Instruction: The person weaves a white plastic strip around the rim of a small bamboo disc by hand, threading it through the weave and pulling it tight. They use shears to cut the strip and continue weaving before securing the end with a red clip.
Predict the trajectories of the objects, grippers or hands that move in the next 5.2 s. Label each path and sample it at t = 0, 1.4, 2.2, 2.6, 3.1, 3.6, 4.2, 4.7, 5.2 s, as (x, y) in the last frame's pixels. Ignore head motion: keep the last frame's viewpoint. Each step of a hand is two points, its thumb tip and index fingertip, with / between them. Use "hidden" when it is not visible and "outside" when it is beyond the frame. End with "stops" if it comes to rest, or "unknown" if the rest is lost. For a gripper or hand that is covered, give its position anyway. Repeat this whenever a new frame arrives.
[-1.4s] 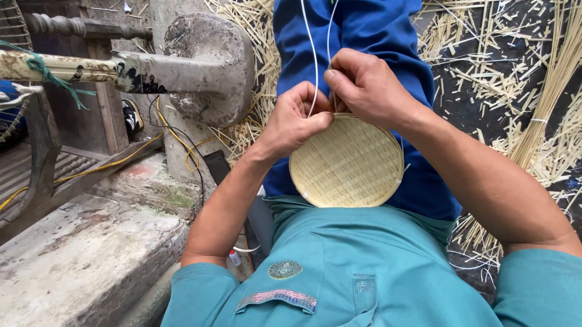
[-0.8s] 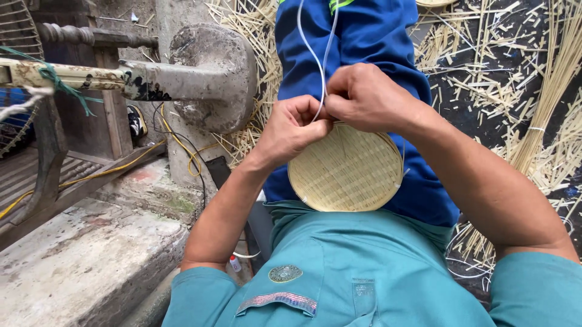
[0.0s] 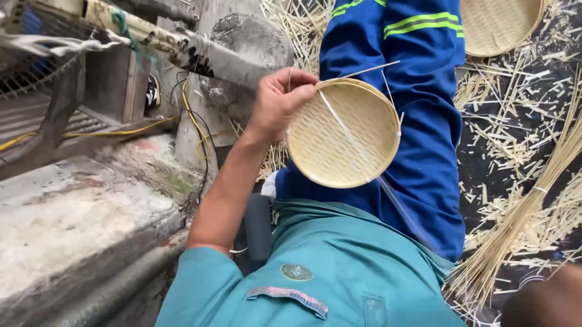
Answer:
small woven bamboo disc: (344, 133) (374, 184) (364, 171) (365, 177) (362, 153) (374, 193) (367, 182) (362, 181) (366, 184)
white plastic strip: (364, 159) (382, 145) (394, 118) (370, 130) (354, 168) (393, 123) (378, 145) (378, 152) (390, 151)
left hand: (316, 91)/(319, 84) (374, 152)/(381, 141) (356, 133)/(360, 126) (359, 140)/(364, 134) (339, 110)/(342, 102) (389, 159)/(382, 131) (378, 143)/(379, 130) (379, 141)/(377, 132) (377, 142)/(377, 138)
right hand: (416, 246)/(396, 227) (395, 112)/(397, 103) (353, 170)/(370, 158) (358, 165)/(371, 162) (401, 259)/(398, 254) (399, 91)/(406, 83) (439, 140)/(445, 125) (387, 164)/(394, 161) (406, 170)/(412, 169)

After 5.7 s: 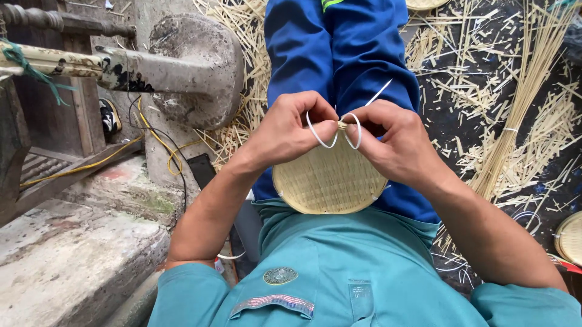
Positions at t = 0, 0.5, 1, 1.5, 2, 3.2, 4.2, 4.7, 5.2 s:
small woven bamboo disc: (330, 171) (325, 170) (328, 168) (326, 172) (327, 164) (352, 178) (346, 172) (349, 155) (332, 168)
white plastic strip: (346, 129) (339, 124) (322, 140) (331, 111) (323, 154) (385, 61) (363, 128) (384, 80) (380, 83)
left hand: (335, 128)/(335, 123) (328, 121)/(330, 117) (328, 124)/(330, 121) (328, 125)/(334, 115) (326, 125)/(334, 114) (350, 146)/(356, 136) (334, 140)/(347, 130) (307, 125)/(316, 104) (327, 119)/(330, 123)
right hand: (346, 130)/(346, 121) (341, 129)/(338, 119) (337, 115)/(344, 113) (340, 124)/(344, 120) (332, 203)/(337, 204) (362, 131)/(356, 141) (368, 132)/(371, 134) (388, 114)/(378, 100) (351, 127)/(341, 123)

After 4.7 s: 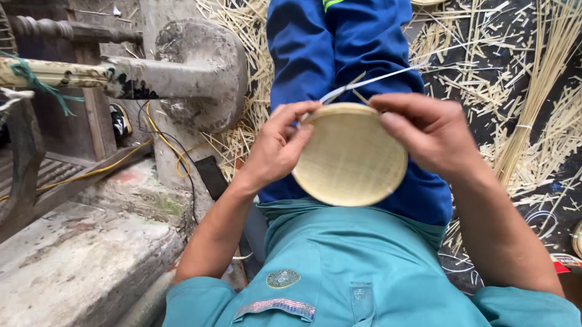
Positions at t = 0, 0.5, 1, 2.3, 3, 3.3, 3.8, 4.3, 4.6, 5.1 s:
small woven bamboo disc: (349, 154) (332, 168) (333, 167) (306, 167) (321, 166) (322, 165) (325, 164) (319, 163) (343, 163) (352, 160)
white plastic strip: (382, 77) (378, 81) (378, 81) (375, 75) (375, 82) (377, 79) (378, 77) (379, 73) (389, 75) (379, 65)
left hand: (307, 125)/(315, 104) (326, 119)/(329, 122) (322, 122)/(326, 124) (284, 132)/(299, 121) (296, 146)/(304, 131) (294, 144)/(303, 132) (298, 142)/(305, 132) (296, 127)/(305, 115) (332, 125)/(336, 117) (340, 116)/(342, 112)
right hand: (387, 111)/(376, 97) (351, 126)/(340, 122) (350, 125)/(340, 122) (327, 144)/(316, 139) (321, 136)/(308, 142) (319, 138)/(310, 144) (323, 136)/(312, 141) (326, 142)/(320, 146) (360, 124)/(359, 117) (372, 116)/(383, 120)

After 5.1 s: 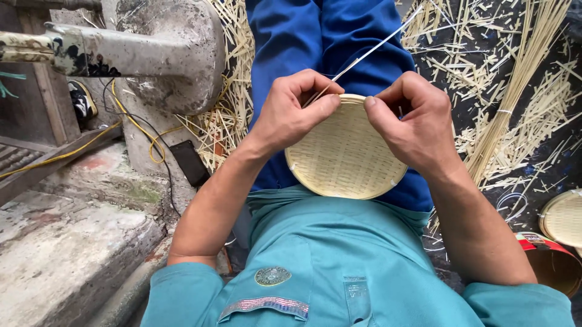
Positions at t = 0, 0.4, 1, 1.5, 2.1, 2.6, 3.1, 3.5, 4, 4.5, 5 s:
small woven bamboo disc: (346, 147) (351, 146) (348, 148) (347, 147) (343, 148) (339, 151) (333, 150) (331, 152) (333, 149) (332, 150) (333, 154)
white plastic strip: (382, 43) (370, 54) (377, 46) (373, 42) (366, 42) (367, 43) (366, 42) (362, 47) (328, 78) (351, 53) (378, 60)
left hand: (335, 99)/(338, 95) (315, 105)/(334, 94) (320, 104)/(331, 97) (322, 103)/(332, 97) (324, 101)/(328, 98) (323, 100)/(328, 99) (319, 96)/(325, 95) (321, 100)/(322, 100) (317, 100)/(318, 101) (323, 104)/(320, 104) (324, 112)/(322, 110)
right hand: (371, 100)/(382, 105) (376, 79)/(376, 59) (361, 93)/(372, 92) (356, 96)/(362, 90) (348, 99)/(352, 95) (339, 100)/(340, 97) (344, 107)/(338, 93) (344, 109)/(344, 105) (338, 81)/(321, 67) (439, 24)/(433, 13) (448, 28)/(455, 25)

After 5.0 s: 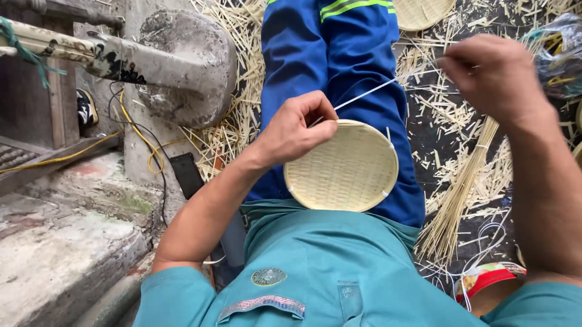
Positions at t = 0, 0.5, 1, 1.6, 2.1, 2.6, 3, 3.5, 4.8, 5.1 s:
white plastic strip: (382, 86) (333, 54) (297, 50) (303, 56) (302, 57) (290, 64) (292, 53) (292, 60) (299, 136) (363, 117)
left hand: (334, 127)/(332, 126) (333, 124)/(328, 104) (330, 123)/(331, 121) (331, 124)/(332, 123) (331, 125)/(331, 123) (330, 129)/(332, 128) (330, 127)/(330, 124) (328, 120)/(333, 117) stops
right hand: (440, 64)/(446, 63) (441, 64)/(436, 74) (350, 61)/(351, 69) (352, 65)/(353, 73) (352, 67)/(353, 75) (336, 87)/(340, 92) (335, 94)/(335, 111) (337, 133)/(348, 128) (363, 122)/(367, 116) (349, 78)/(361, 66)

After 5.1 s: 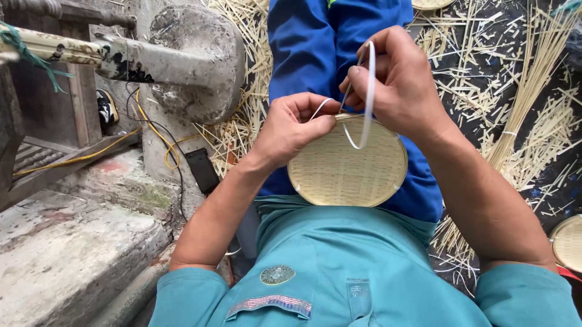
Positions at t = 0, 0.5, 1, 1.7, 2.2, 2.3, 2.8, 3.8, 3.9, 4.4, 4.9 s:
small woven bamboo disc: (347, 161) (348, 161) (337, 155) (342, 157) (334, 164) (333, 163) (342, 149) (328, 158) (328, 164) (338, 174) (330, 167)
white plastic strip: (368, 109) (367, 116) (344, 115) (330, 157) (296, 143) (303, 142) (335, 151) (331, 167) (310, 155) (297, 142) (335, 109)
left hand: (332, 119)/(338, 107) (333, 119)/(340, 110) (324, 115)/(329, 109) (321, 114)/(327, 107) (333, 119)/(338, 111) (331, 117)/(337, 110) (319, 105)/(325, 98) (316, 104)/(325, 95) (330, 116)/(339, 109) (340, 133)/(332, 95) (332, 123)/(329, 117)
right hand: (351, 69)/(364, 56) (345, 87)/(350, 85) (349, 143)/(365, 136) (361, 200)/(362, 191) (334, 140)/(331, 130) (328, 156)/(328, 147) (351, 179)/(344, 179) (366, 224)/(349, 209) (354, 173)/(347, 160) (333, 125)/(321, 117) (361, 127)/(366, 110)

